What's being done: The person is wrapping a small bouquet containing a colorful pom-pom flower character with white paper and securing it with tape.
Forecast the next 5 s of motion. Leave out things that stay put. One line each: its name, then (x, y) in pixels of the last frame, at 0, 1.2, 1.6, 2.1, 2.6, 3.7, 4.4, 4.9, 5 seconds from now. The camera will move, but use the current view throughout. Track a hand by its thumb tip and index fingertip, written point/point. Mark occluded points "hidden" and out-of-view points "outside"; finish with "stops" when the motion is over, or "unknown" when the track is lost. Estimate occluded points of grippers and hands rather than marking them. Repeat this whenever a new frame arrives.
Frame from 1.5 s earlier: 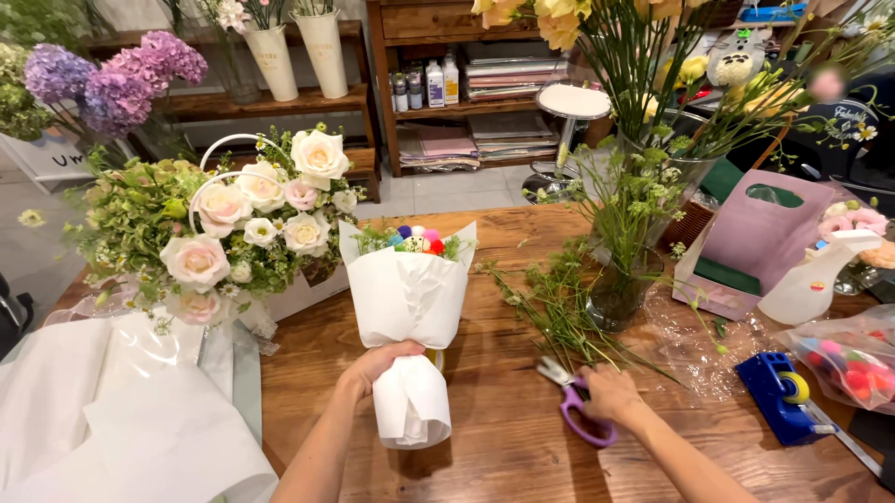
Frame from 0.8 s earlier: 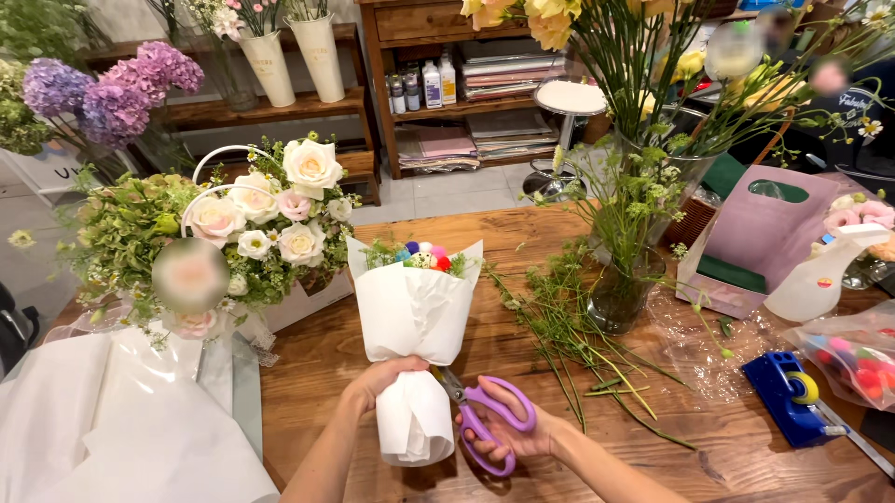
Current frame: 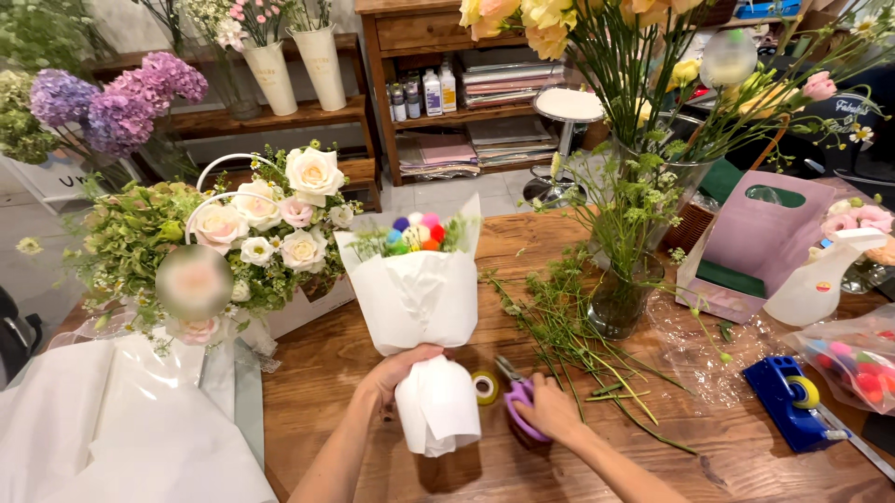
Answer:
white paper-wrapped pom-pom bouquet: (421, 319) (450, 289) (452, 286) (519, 236) (568, 208) (576, 223) (550, 248) stops
purple-handled scissors: (523, 397) (527, 440) stops
left hand: (440, 351)/(449, 357) (474, 347)/(466, 331) (483, 333)/(467, 321) (446, 295)/(450, 289) (488, 305)/(488, 305) (494, 308)/(485, 319) (504, 303)/(497, 308) (495, 300)/(498, 299) (495, 304)/(499, 306)
right hand: (512, 401)/(529, 392) (466, 333)/(467, 321) (465, 343)/(456, 328) (478, 290)/(493, 272) (513, 246)/(524, 245) (515, 261)/(529, 268) (488, 286)/(514, 292) (503, 274)/(514, 289) (498, 280)/(513, 292)

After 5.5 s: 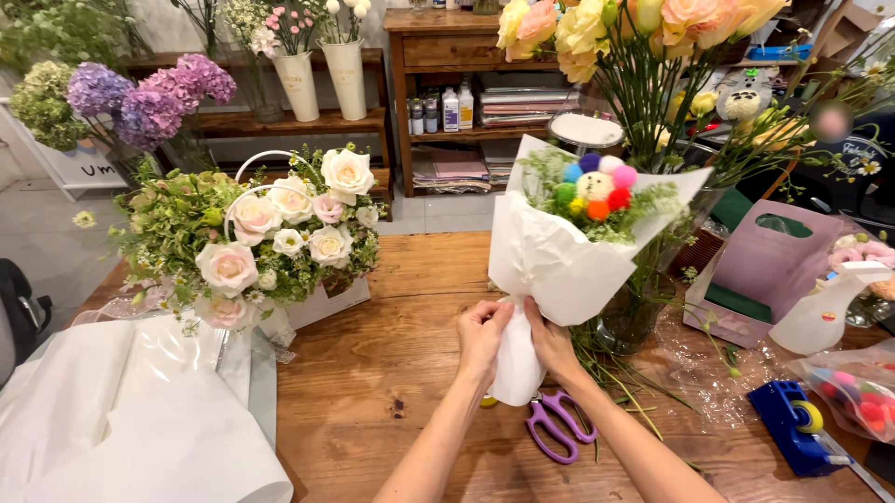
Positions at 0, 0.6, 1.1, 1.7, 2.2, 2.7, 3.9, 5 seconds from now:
white paper-wrapped pom-pom bouquet: (562, 263) (545, 267) (547, 271) (592, 248) (557, 239) (484, 307) (471, 320) (491, 325)
left hand: (513, 306)/(515, 308) (508, 312)/(507, 308) (501, 306)/(498, 308) (488, 328)/(484, 339) (471, 360)/(467, 342) (398, 263)/(427, 259) (552, 288)/(545, 294) (426, 213)/(425, 204)
right hand: (521, 286)/(527, 297) (510, 302)/(524, 292) (486, 307)/(507, 307) (538, 273)/(539, 277) (520, 297)/(526, 277) (490, 358)/(492, 335) (488, 365)/(490, 341) (490, 373)/(491, 346)

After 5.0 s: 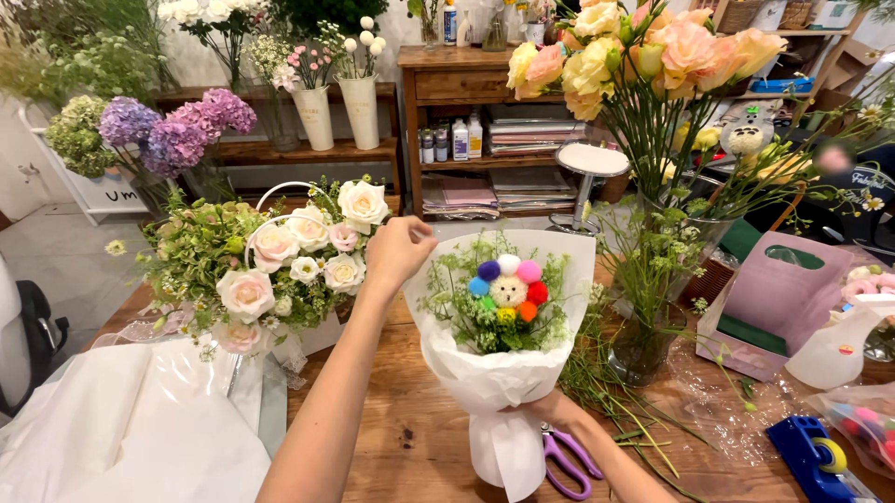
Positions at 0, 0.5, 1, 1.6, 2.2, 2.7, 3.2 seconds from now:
left hand: (437, 245)/(436, 237) (420, 236)/(427, 234) (449, 324)/(447, 324) (449, 343)/(448, 342) (483, 329)/(486, 331) (499, 337)/(498, 341) (516, 325)/(512, 321)

